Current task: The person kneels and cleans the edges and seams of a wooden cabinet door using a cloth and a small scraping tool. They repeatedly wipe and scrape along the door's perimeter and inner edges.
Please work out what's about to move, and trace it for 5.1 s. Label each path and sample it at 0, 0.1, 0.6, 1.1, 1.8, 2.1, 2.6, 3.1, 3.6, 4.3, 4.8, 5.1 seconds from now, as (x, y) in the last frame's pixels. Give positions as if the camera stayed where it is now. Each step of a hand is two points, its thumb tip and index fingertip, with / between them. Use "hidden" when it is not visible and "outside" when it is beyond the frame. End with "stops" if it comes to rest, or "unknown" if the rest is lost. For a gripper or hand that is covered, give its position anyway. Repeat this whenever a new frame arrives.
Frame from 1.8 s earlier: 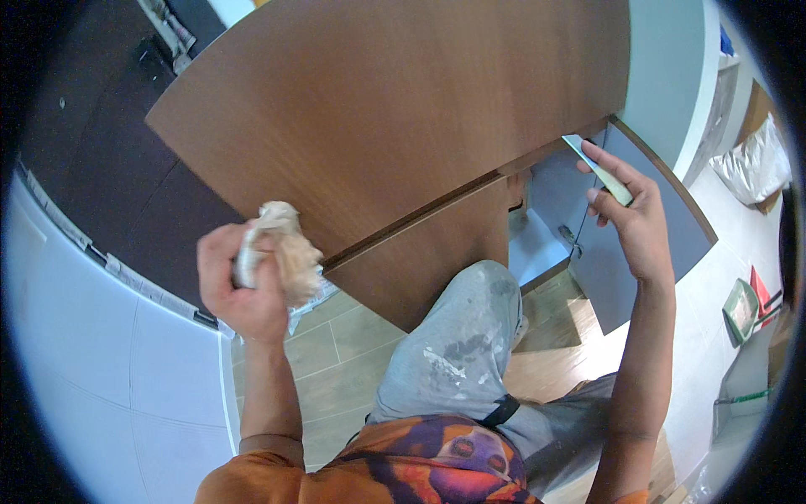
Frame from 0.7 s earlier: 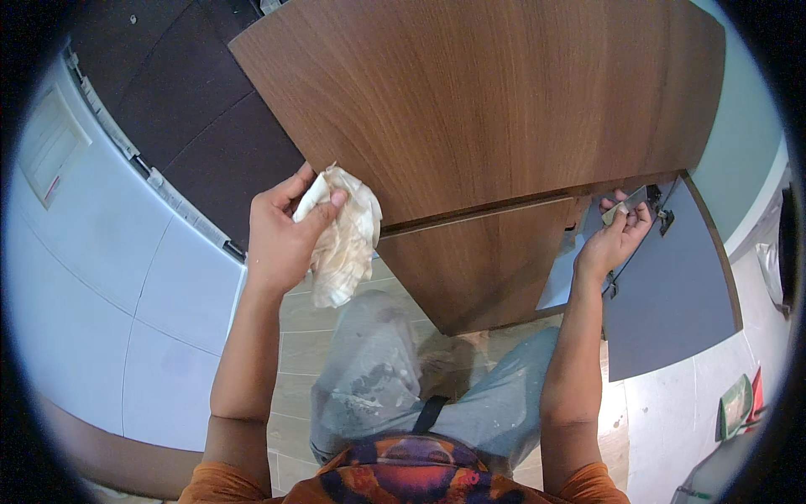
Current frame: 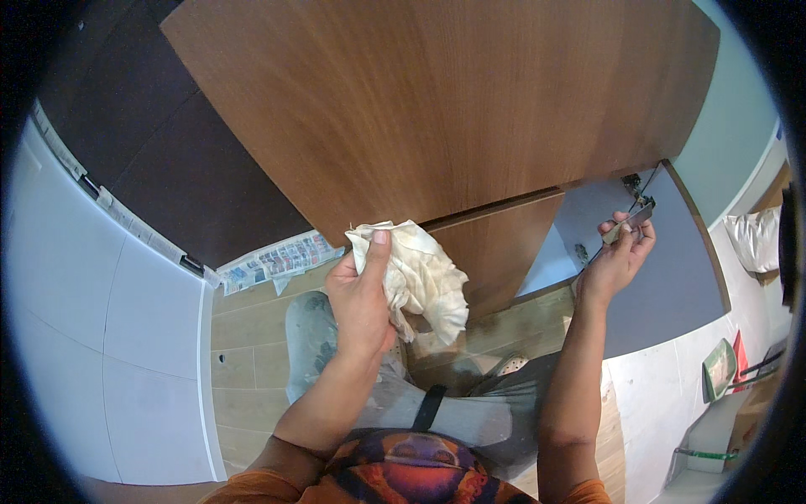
stained white cloth: (416, 275) (430, 274) (573, 238) (521, 257) (356, 298) (271, 286) (278, 302) stops
small scraper blade with taped handle: (627, 224) (627, 221) (634, 220) (639, 226) (591, 227) (564, 229) (543, 235) (555, 210) (594, 206) (558, 206) (552, 201) (560, 203)
left hand: (378, 232)/(394, 238) (389, 226)/(409, 233) (551, 181)/(562, 196) (490, 201)/(501, 206) (318, 249)/(330, 246) (251, 252)/(267, 249) (264, 265)/(276, 267) (261, 267)/(277, 266) stops
right hand: (627, 225)/(637, 214) (627, 221)/(637, 210) (632, 221)/(642, 211) (640, 227)/(647, 216) (597, 215)/(609, 198) (523, 208)/(534, 181) (507, 212)/(507, 185) (518, 184)/(512, 190) (572, 173)/(563, 173) (523, 185)/(517, 188) (520, 181)/(515, 189) (526, 184)/(519, 190)

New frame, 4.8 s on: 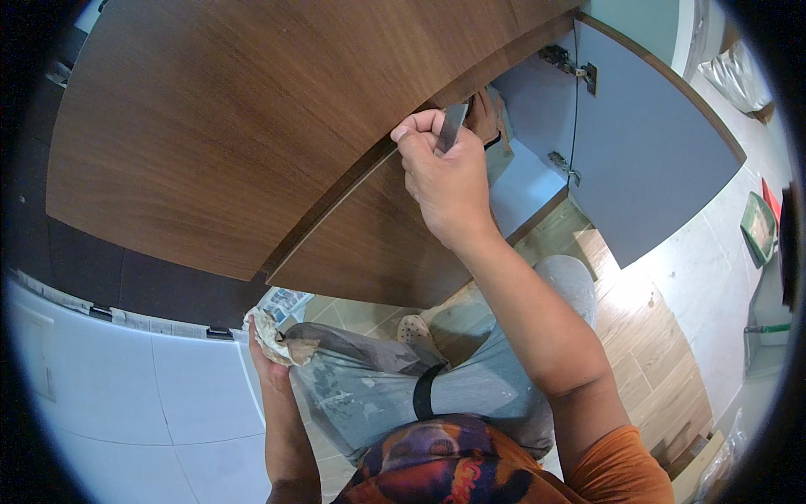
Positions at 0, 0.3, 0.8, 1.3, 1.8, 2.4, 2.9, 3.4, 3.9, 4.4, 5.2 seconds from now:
stained white cloth: (276, 340) (277, 342) (276, 341) (279, 334) (298, 324) (286, 330) stops
small scraper blade with taped handle: (450, 131) (462, 128) (486, 114) (459, 168) (365, 210) (409, 189) (439, 167) (407, 179) (418, 167) (425, 162) (419, 165)
left hand: (249, 315)/(263, 308) (248, 317)/(263, 308) (250, 318)/(262, 309) (254, 307)/(266, 301) (270, 291)/(283, 277) (258, 301)/(270, 293) (253, 310)/(263, 304) stops
right hand: (399, 130)/(400, 141) (410, 129)/(408, 138) (440, 110)/(438, 106) (451, 160)/(440, 126) (362, 228)/(366, 189) (400, 200)/(401, 170) (429, 144)/(426, 139) (396, 155)/(398, 145) (407, 144)/(410, 138) (414, 137)/(420, 131) (407, 141)/(414, 132)

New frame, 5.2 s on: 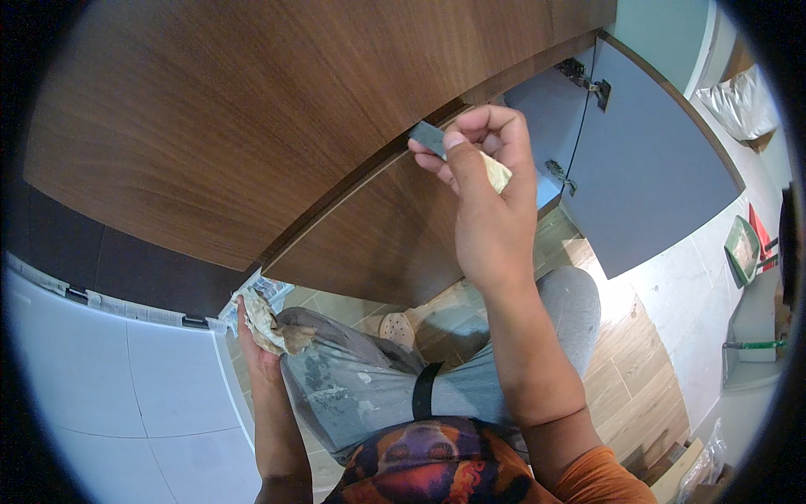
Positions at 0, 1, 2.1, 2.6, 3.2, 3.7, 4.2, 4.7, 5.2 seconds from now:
small scraper blade with taped handle: (460, 154) (482, 134) (414, 189) (495, 131) (580, 86) (586, 97) (506, 92) (483, 82) (480, 81)
right hand: (452, 128)/(457, 121) (478, 107)/(483, 101) (398, 172)/(411, 168) (489, 107)/(494, 107) (574, 71)/(581, 74) (572, 95)/(579, 63) (482, 110)/(476, 96) (460, 100)/(454, 84) (461, 97)/(454, 88)

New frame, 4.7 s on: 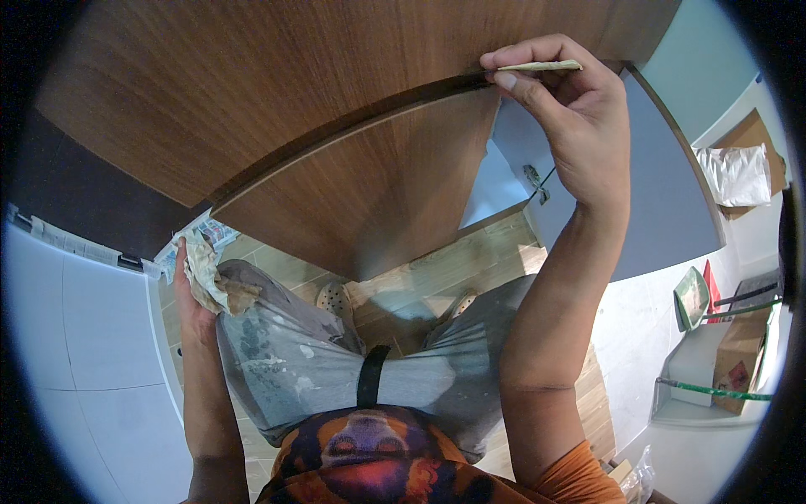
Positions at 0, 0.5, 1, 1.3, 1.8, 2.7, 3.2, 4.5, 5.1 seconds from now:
stained white cloth: (208, 275) (208, 275) (208, 275) (209, 275) (209, 274) (210, 274) (215, 265) (135, 179) hidden
small scraper blade with taped handle: (529, 68) (527, 66) (525, 65) (518, 61) (511, 61) (421, 85) (480, 91) (496, 116) (508, 108)
left hand: (183, 239)/(197, 234) (182, 241)/(196, 236) (182, 240)/(198, 236) (182, 240)/(198, 237) (183, 238)/(199, 234) (182, 242)/(200, 237) (190, 258)/(173, 240) (114, 123)/(107, 130) unknown
right hand: (499, 77)/(498, 59) (501, 74)/(498, 63) (500, 73)/(501, 61) (491, 72)/(492, 57) (485, 75)/(486, 60) (401, 106)/(384, 91) (452, 106)/(452, 85) (475, 130)/(478, 113) (479, 124)/(488, 106)

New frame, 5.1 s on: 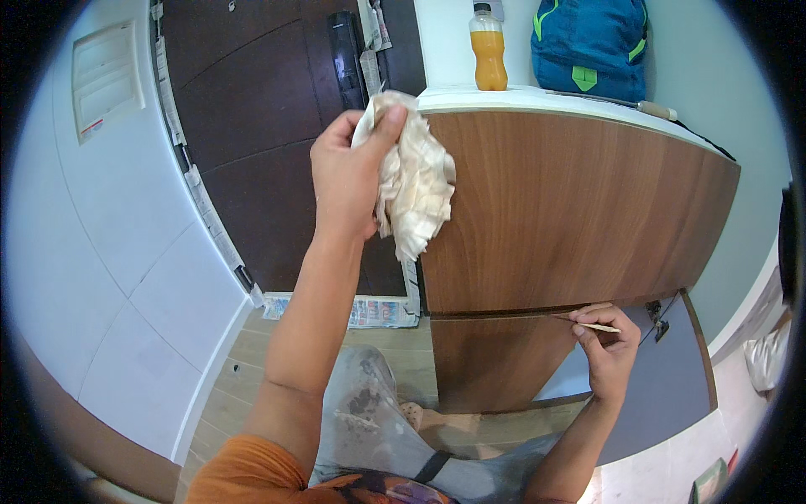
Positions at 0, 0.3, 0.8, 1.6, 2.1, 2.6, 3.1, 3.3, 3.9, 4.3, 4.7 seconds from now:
stained white cloth: (413, 176) (422, 286) (425, 341) (436, 232) (408, 345) (406, 340) (403, 343) (405, 342) (373, 317) (472, 348) (506, 349)
small scraper blade with taped handle: (589, 325) (593, 324) (589, 322) (588, 305) (554, 263) (479, 162) (464, 153) (475, 159) (605, 334) (598, 366) (595, 373)
wooden cabinet door with pale inner face: (491, 360) (491, 360) (491, 360) (491, 360) (491, 360) (491, 360) (491, 360) (491, 360) (491, 360) (491, 360) (529, 351)
left hand: (403, 111)/(396, 127) (423, 243)/(413, 250) (435, 307)/(427, 306) (432, 185)/(422, 195) (419, 317)/(423, 316) (405, 309)/(412, 308) (404, 312)/(409, 312) (402, 310)/(409, 312) (362, 321)/(354, 299) (460, 354)/(481, 324) (483, 350)/(492, 326)
right hand: (575, 330)/(581, 323) (576, 329)/(582, 321) (574, 327)/(579, 320) (586, 312)/(589, 299) (552, 270)/(555, 253) (487, 167)/(473, 147) (477, 155)/(457, 136) (489, 156)/(476, 138) (629, 306)/(630, 293) (619, 352)/(616, 343) (613, 353)/(608, 348)

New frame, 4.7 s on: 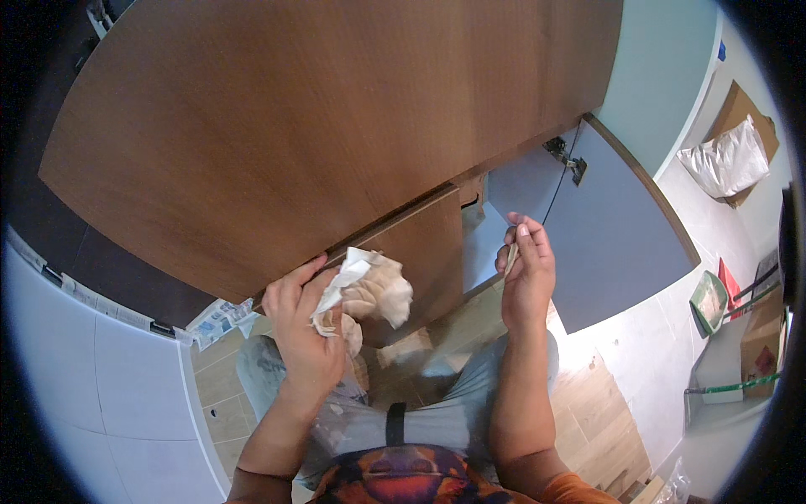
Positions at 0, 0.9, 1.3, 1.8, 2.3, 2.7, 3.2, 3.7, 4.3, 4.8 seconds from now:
stained white cloth: (366, 289) (346, 338) (328, 418) (211, 389) (282, 367) (258, 340) (274, 357) (280, 357) (293, 368) (393, 473)
small scraper blade with taped handle: (511, 256) (501, 304) (452, 393) (409, 380) (398, 385) (400, 350) (388, 336) (393, 336) (398, 324) (363, 317)
wooden cabinet door with pale inner face: (409, 267) (405, 327) (380, 388) (365, 400) (365, 407) (365, 403) (355, 409) (355, 410) (359, 402) (369, 388)
left hand: (339, 304)/(333, 271) (313, 333)/(318, 316) (314, 424)/(327, 383) (188, 365)/(186, 360) (300, 374)/(293, 348) (279, 346)/(278, 318) (302, 365)/(287, 338) (305, 382)/(310, 366) (315, 386)/(322, 370) outside/(442, 502)
right hand: (525, 224)/(514, 218) (498, 287)/(490, 293) (444, 381)/(433, 388) (399, 373)/(396, 385) (390, 379)/(386, 385) (395, 342)/(394, 349) (394, 335)/(391, 341) (397, 333)/(397, 340) (404, 326)/(403, 331) (363, 316)/(363, 322)

